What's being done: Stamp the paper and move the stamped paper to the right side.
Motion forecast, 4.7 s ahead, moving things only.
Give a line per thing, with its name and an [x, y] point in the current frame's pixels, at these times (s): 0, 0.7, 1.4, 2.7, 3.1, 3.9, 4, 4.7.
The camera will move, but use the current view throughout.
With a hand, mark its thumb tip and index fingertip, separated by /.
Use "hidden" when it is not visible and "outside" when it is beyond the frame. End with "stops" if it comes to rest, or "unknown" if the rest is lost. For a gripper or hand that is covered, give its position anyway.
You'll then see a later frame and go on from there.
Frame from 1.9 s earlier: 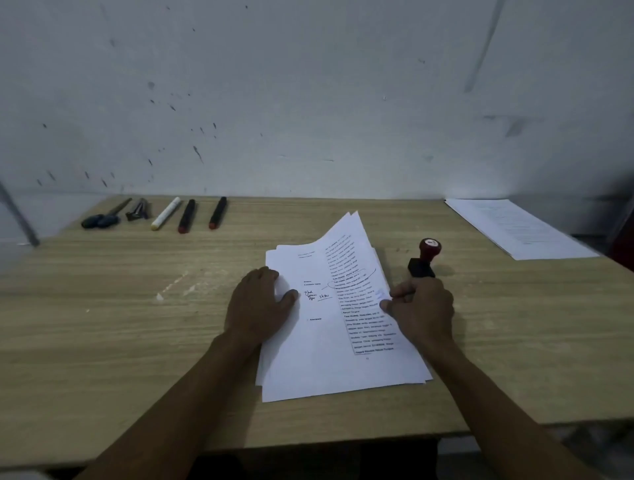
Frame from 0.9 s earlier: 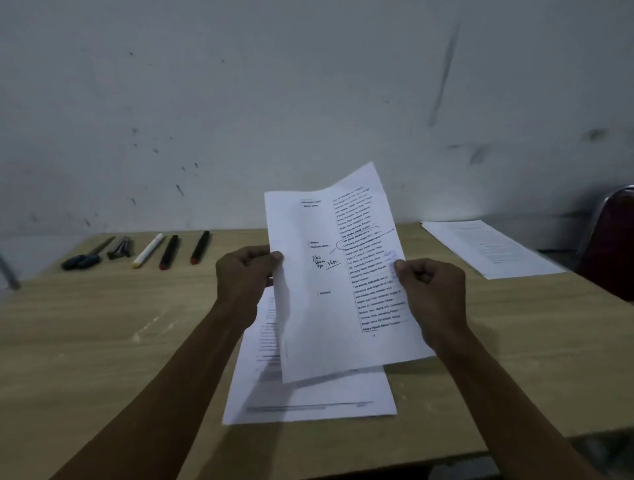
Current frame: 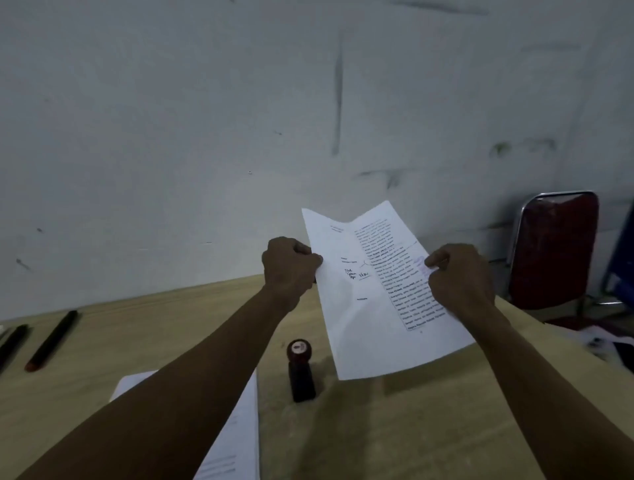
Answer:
paper sheet with handwritten notes: [379, 290] [417, 287] [418, 286] [419, 278] stops
red-handled rubber stamp: [300, 369] [300, 369] [300, 369] [300, 369] [305, 365] [236, 426] [231, 435] [225, 444]
left hand: [316, 260]/[312, 263] [372, 268]/[365, 264] [380, 266]/[374, 265] [288, 277]/[282, 267] [210, 371]/[206, 353] outside/[206, 408] outside/[206, 409] outside/[204, 408]
right hand: [427, 268]/[427, 264] [449, 268]/[452, 264] [448, 270]/[450, 263] [289, 330]/[320, 308] [291, 354]/[309, 340] [233, 401]/[246, 393] [229, 409]/[240, 402] [225, 421]/[236, 412]

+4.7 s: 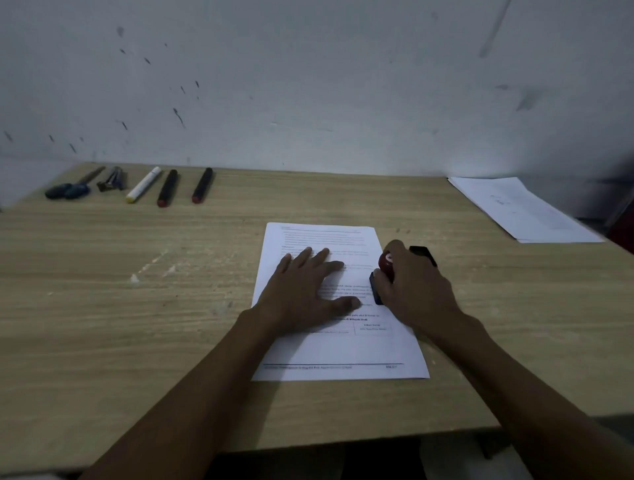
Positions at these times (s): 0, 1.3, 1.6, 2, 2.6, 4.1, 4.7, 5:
printed sheet with a table: [331, 294] [331, 294] [331, 294] [331, 294] [331, 294] [331, 291] [366, 254] [436, 212]
red-handled rubber stamp: [382, 278] [412, 258] [453, 243] [436, 243] [424, 245] [431, 245] stops
left hand: [357, 300]/[342, 259] [360, 303]/[343, 265] [364, 257]/[347, 229] [352, 247]/[341, 225] [342, 246]/[332, 225] [305, 270]/[287, 253] [293, 198]/[293, 194] [367, 146]/[364, 144]
right hand: [374, 266]/[385, 261] [403, 245]/[413, 245] [447, 230]/[450, 223] [430, 231]/[434, 210] [418, 232]/[421, 212] [381, 286]/[387, 281] [443, 226]/[440, 210] [526, 186]/[525, 167]

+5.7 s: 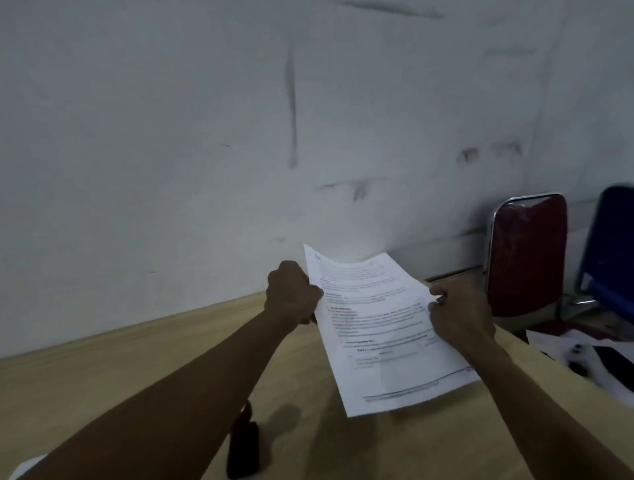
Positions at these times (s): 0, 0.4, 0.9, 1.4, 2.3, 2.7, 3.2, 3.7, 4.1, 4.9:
printed sheet with a table: [381, 329] [387, 319] [389, 308] [389, 308] [398, 291] stops
red-handled rubber stamp: [243, 442] [243, 442] [243, 442] [243, 442] [243, 442] [243, 442] [225, 440] outside outside outside
left hand: [316, 290]/[310, 290] [341, 292]/[338, 289] [347, 287]/[341, 283] [354, 291]/[352, 292] [308, 291]/[291, 278] [158, 386]/[151, 368] outside outside stops
right hand: [432, 303]/[433, 288] [426, 290]/[427, 285] [422, 283]/[427, 279] [415, 288]/[426, 281] [331, 336]/[334, 318] [213, 419]/[257, 375] [211, 414]/[237, 397] outside outside outside

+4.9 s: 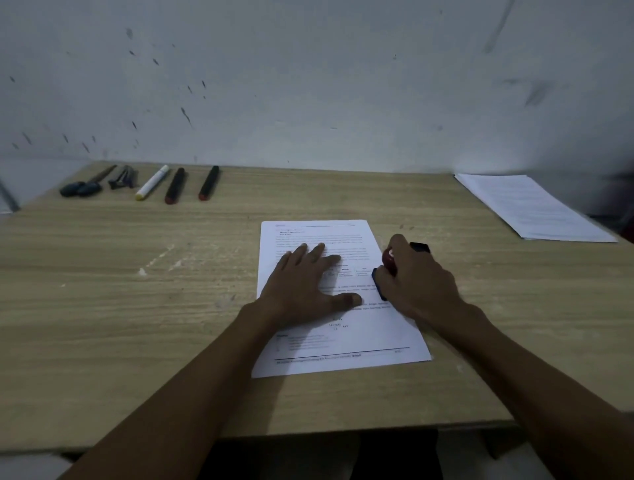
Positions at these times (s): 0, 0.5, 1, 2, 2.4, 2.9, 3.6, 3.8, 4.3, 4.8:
printed sheet with table and formula: [325, 291] [325, 291] [325, 291] [325, 291] [325, 291] [325, 291] [331, 280] [331, 259] [377, 197] [487, 199]
red-handled rubber stamp: [384, 273] [383, 275] [428, 244] [424, 241] [428, 232] stops
left hand: [359, 298]/[338, 252] [359, 302]/[338, 256] [357, 269]/[336, 232] [332, 263]/[320, 231] [329, 272]/[315, 250] [275, 258]/[262, 248] [277, 257]/[260, 250] [272, 238]/[243, 238] [332, 150]/[335, 148] [464, 141]/[462, 147]
right hand: [377, 263]/[390, 258] [376, 266]/[391, 261] [421, 230]/[432, 232] [418, 231]/[428, 220] [412, 238]/[446, 222] [375, 280]/[386, 286] [387, 260]/[391, 259] [394, 243]/[391, 237] [478, 172]/[471, 157] [580, 171]/[568, 163]

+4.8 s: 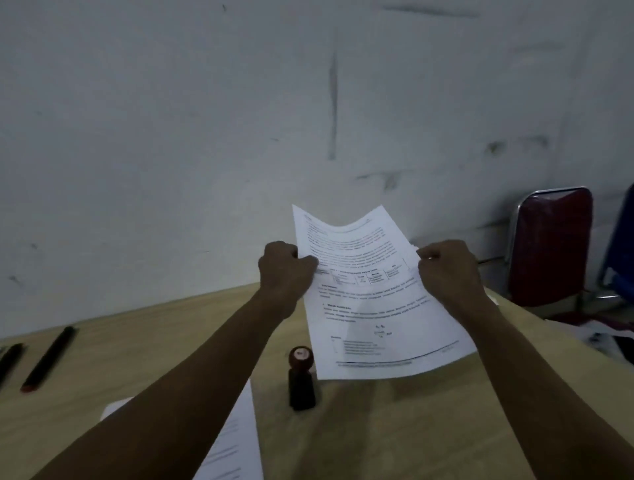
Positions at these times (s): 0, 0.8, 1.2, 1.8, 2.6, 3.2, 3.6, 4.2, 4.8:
printed sheet with table and formula: [369, 295] [417, 287] [416, 288] [420, 288] [425, 278] stops
red-handled rubber stamp: [301, 377] [301, 377] [301, 377] [301, 377] [301, 377] [312, 367] [285, 379] [232, 459] [231, 461]
left hand: [311, 259]/[313, 264] [384, 268]/[377, 266] [387, 269]/[379, 266] [387, 270]/[388, 272] [368, 256]/[353, 253] [224, 337]/[220, 335] [198, 431]/[196, 400] [199, 463]/[199, 422] [197, 463]/[198, 422]
right hand: [425, 263]/[416, 254] [455, 265]/[455, 265] [451, 264]/[451, 263] [462, 269]/[457, 256] [381, 292]/[381, 282] [293, 357]/[312, 343] [272, 363]/[284, 359] [225, 439]/[236, 432] [225, 444]/[233, 434]

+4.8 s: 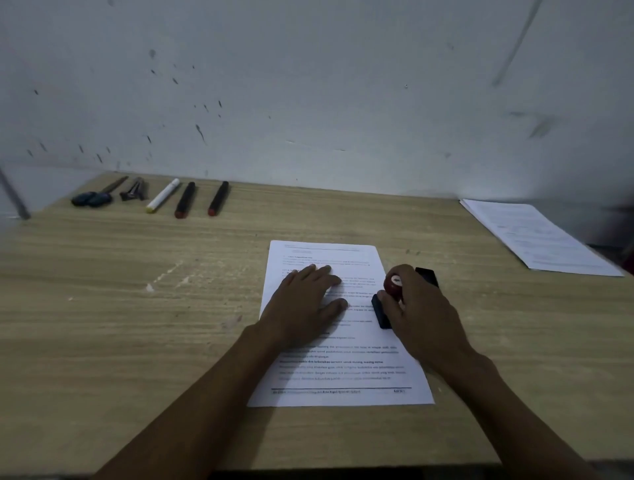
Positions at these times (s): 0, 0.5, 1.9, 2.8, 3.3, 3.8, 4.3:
printed sheet with text paragraphs: [331, 317] [331, 317] [331, 317] [331, 317] [331, 317] [334, 312] [336, 276]
red-handled rubber stamp: [387, 300] [387, 298] [454, 277] [431, 264] stops
left hand: [344, 299]/[339, 275] [344, 299]/[339, 276] [344, 301]/[337, 284] [328, 281]/[324, 259] [295, 289]/[279, 276] [293, 287]/[279, 277] [271, 258]/[265, 251]
right hand: [380, 289]/[387, 284] [380, 291]/[385, 279] [451, 261]/[458, 257] [422, 259]/[436, 234] [389, 301]/[405, 310] [387, 304]/[392, 307] [407, 283]/[397, 285]

